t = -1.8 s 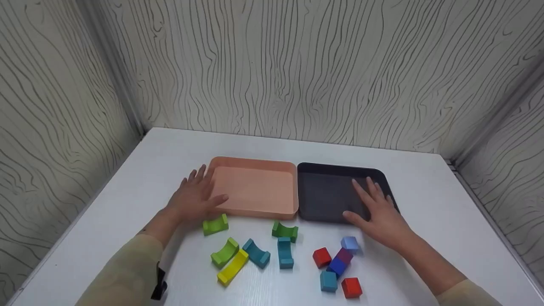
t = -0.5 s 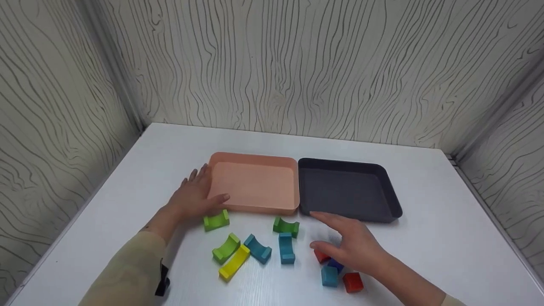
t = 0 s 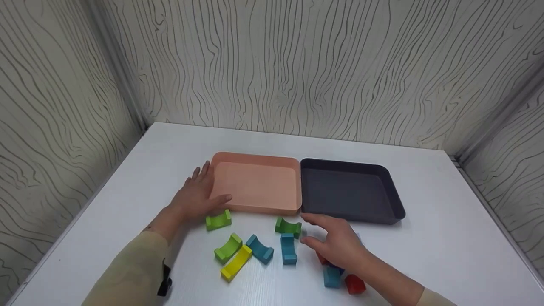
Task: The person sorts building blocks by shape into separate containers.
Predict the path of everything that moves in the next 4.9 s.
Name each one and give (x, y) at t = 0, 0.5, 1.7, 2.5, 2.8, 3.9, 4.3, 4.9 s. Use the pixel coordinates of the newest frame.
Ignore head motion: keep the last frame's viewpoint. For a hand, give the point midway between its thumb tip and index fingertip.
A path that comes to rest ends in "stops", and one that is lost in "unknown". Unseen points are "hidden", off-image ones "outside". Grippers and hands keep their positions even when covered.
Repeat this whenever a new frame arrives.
dark green arch block: (288, 228) (288, 228) (287, 226) (290, 225) (291, 221) (261, 170) (250, 164) (241, 166)
right hand: (306, 234) (302, 233) (298, 233) (301, 230) (302, 227) (274, 175) (263, 169) (254, 168)

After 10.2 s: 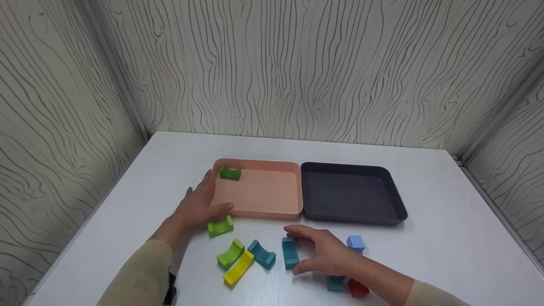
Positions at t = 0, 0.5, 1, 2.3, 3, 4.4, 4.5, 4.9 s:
teal arch block: (290, 253) (290, 253) (290, 253) (290, 242) (286, 214) (246, 176) (245, 176) (237, 177)
right hand: (294, 255) (294, 255) (293, 255) (296, 243) (292, 216) (253, 179) (252, 179) (244, 180)

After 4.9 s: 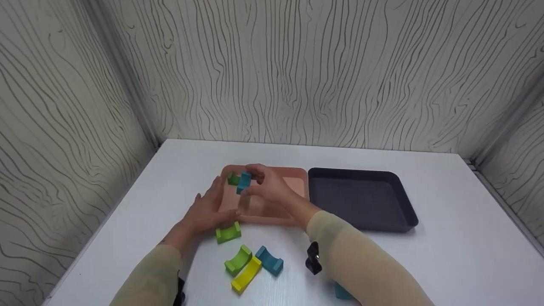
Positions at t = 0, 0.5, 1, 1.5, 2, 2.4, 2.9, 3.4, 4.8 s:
teal arch block: (244, 183) (240, 188) (236, 193) stops
right hand: (251, 186) (240, 192) (242, 193) (242, 193) (242, 192) (248, 186) (261, 184) (268, 188) (281, 244)

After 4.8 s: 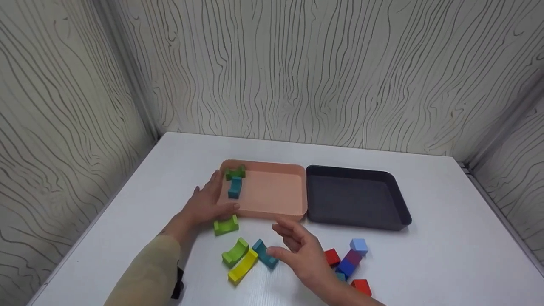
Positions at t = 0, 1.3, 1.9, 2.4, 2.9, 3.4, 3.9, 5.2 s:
teal arch block: (264, 254) (264, 254) (266, 252) (267, 251) (267, 251) (269, 249) (275, 238) (280, 183)
right hand: (278, 238) (277, 257) (276, 262) (280, 256) (281, 254) (284, 254) (290, 242) (297, 189)

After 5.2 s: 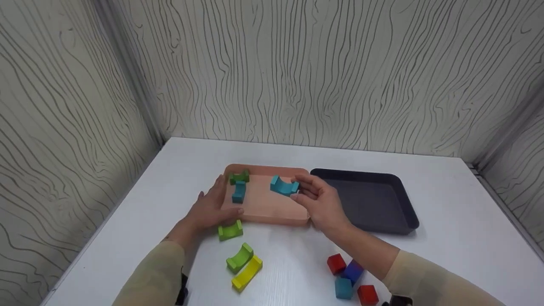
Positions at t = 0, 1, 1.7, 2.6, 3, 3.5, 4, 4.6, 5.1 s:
teal arch block: (284, 187) (275, 169) (266, 166) (263, 174) (261, 177) stops
right hand: (300, 193) (290, 175) (281, 172) (277, 178) (275, 181) stops

